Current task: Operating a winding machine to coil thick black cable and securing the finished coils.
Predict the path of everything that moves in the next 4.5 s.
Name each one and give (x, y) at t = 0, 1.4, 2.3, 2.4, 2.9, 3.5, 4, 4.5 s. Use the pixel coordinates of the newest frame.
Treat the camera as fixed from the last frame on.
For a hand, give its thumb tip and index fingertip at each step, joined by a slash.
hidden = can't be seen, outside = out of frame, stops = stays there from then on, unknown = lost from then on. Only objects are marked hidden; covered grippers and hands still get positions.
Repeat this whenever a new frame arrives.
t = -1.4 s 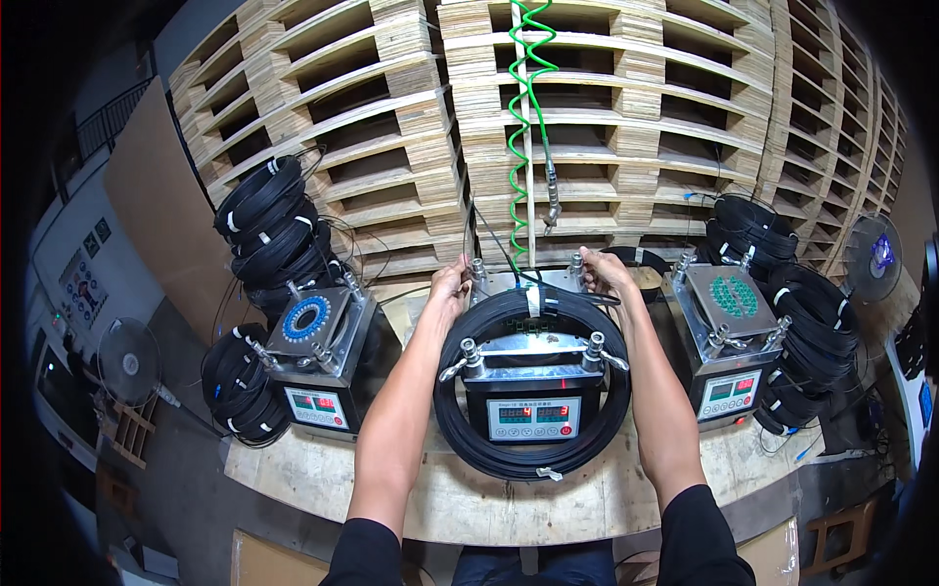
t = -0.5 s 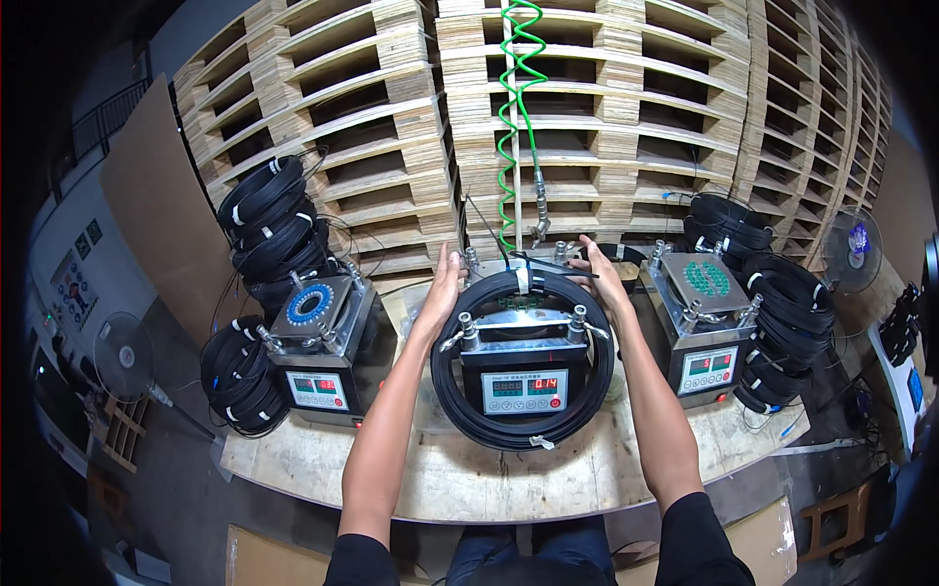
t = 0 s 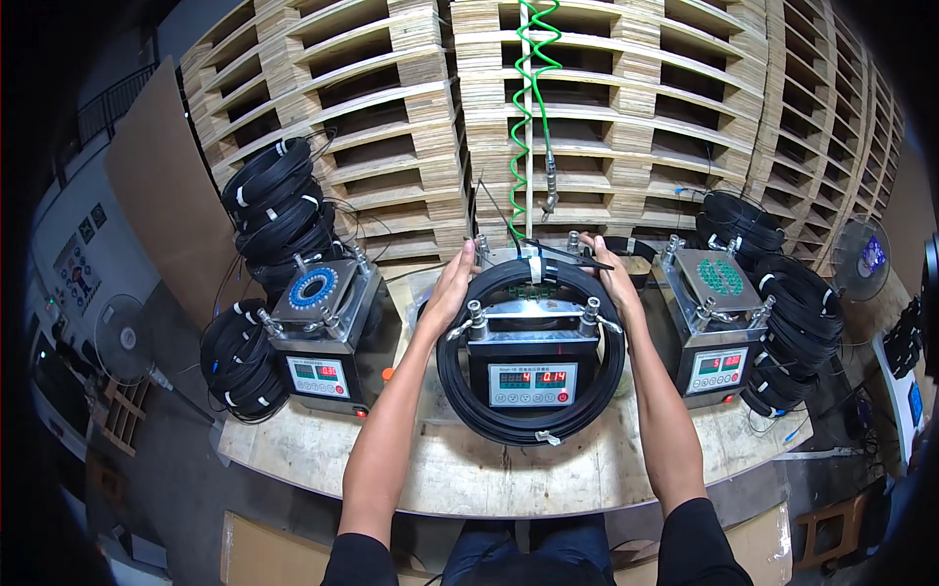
left hand: (470, 245)/(475, 243) (500, 281)/(481, 249) (454, 221)/(468, 241) stops
right hand: (599, 235)/(580, 234) (614, 251)/(593, 249) (610, 217)/(583, 228) (624, 218)/(591, 228) (618, 218)/(590, 229) (611, 219)/(583, 231) stops

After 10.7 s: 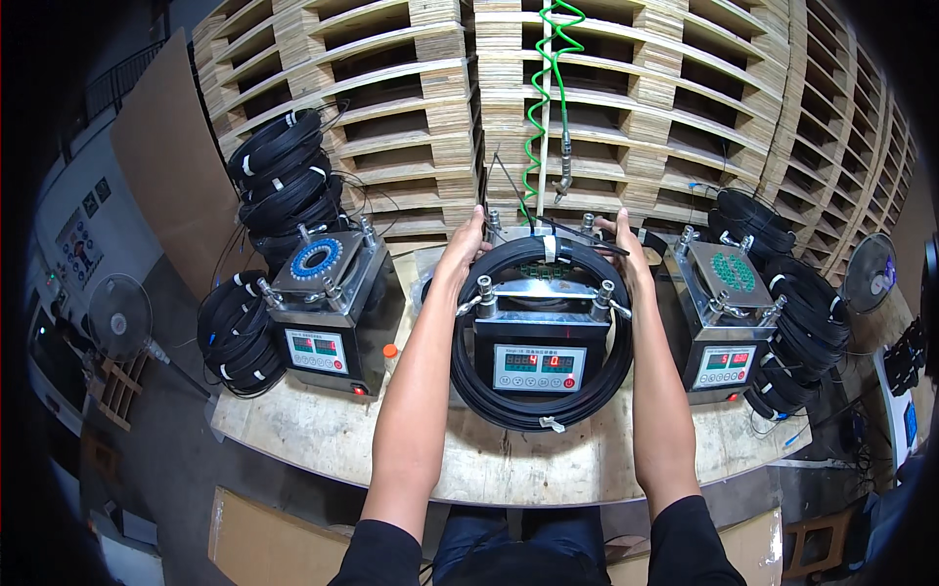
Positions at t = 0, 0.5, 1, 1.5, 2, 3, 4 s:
right hand: (623, 207)/(597, 223) (622, 209)/(596, 225) (629, 209)/(602, 218) (617, 210)/(594, 225) (618, 210)/(596, 225) (607, 217)/(593, 227) (606, 216)/(593, 228)

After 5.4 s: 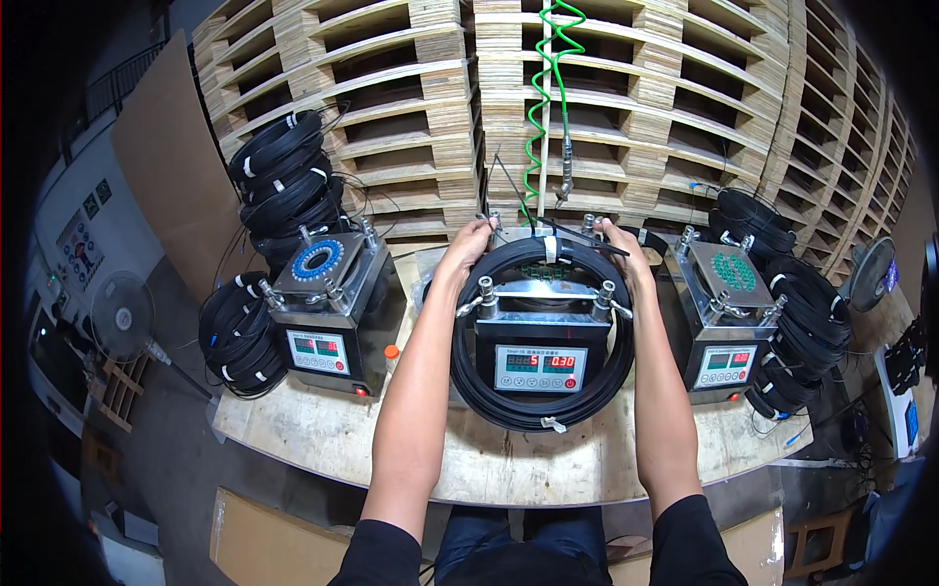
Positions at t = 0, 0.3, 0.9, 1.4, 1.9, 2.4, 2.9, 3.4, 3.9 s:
right hand: (603, 217)/(590, 229) (595, 212)/(595, 236) (596, 214)/(592, 217) (577, 222)/(592, 213) (578, 217)/(592, 210) (597, 211)/(591, 211) (575, 210)/(567, 221) (604, 241)/(595, 236) (622, 264)/(609, 264)

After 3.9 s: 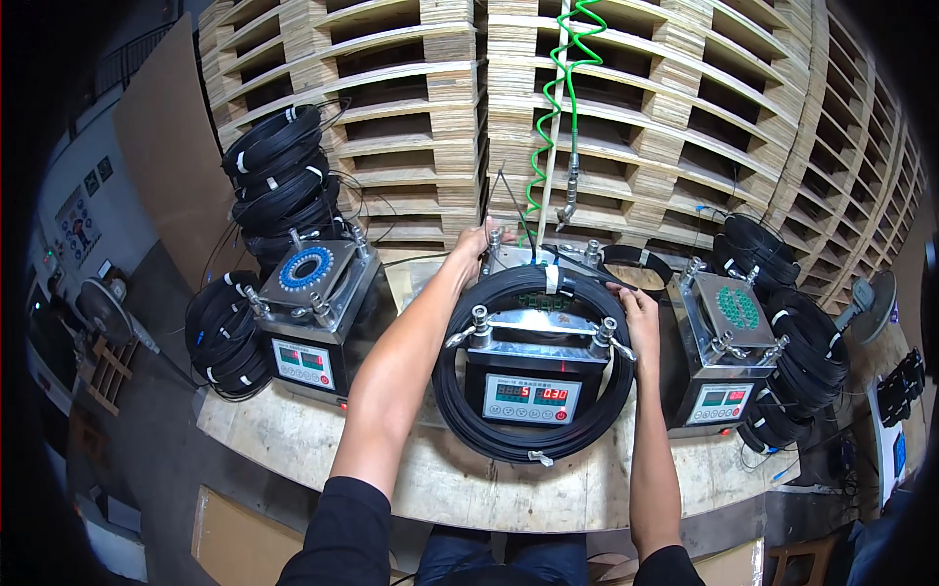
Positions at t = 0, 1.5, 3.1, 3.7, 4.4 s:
left hand: (492, 213)/(509, 230) (492, 348)/(486, 344) (517, 338)/(477, 277) (506, 334)/(474, 280) (525, 257)/(529, 243)
right hand: (625, 290)/(612, 288) (639, 337)/(632, 316) (590, 354)/(602, 354) (610, 256)/(610, 248) (556, 250)/(551, 251)

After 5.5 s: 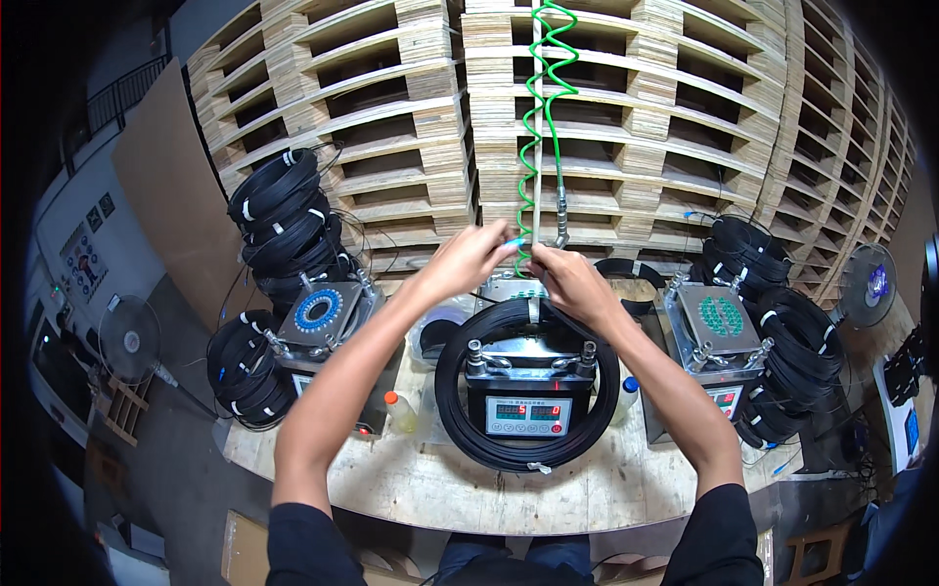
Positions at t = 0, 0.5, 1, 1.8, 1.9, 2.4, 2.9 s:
coil of black cable with white tape: (525, 384) (529, 384) (530, 384) (530, 464) (523, 491) (519, 517) (518, 514)
left hand: (518, 250)/(507, 249) (452, 347)/(438, 346) (468, 391)/(440, 370) (446, 463)/(428, 453) (449, 486)/(431, 480) (455, 510)/(438, 506) (457, 510)/(438, 472)
right hand: (541, 272)/(545, 265) (616, 357)/(623, 336) (597, 385)/(627, 352) (613, 469)/(634, 433) (601, 493)/(619, 463) (581, 511)/(587, 494) (584, 496)/(604, 469)

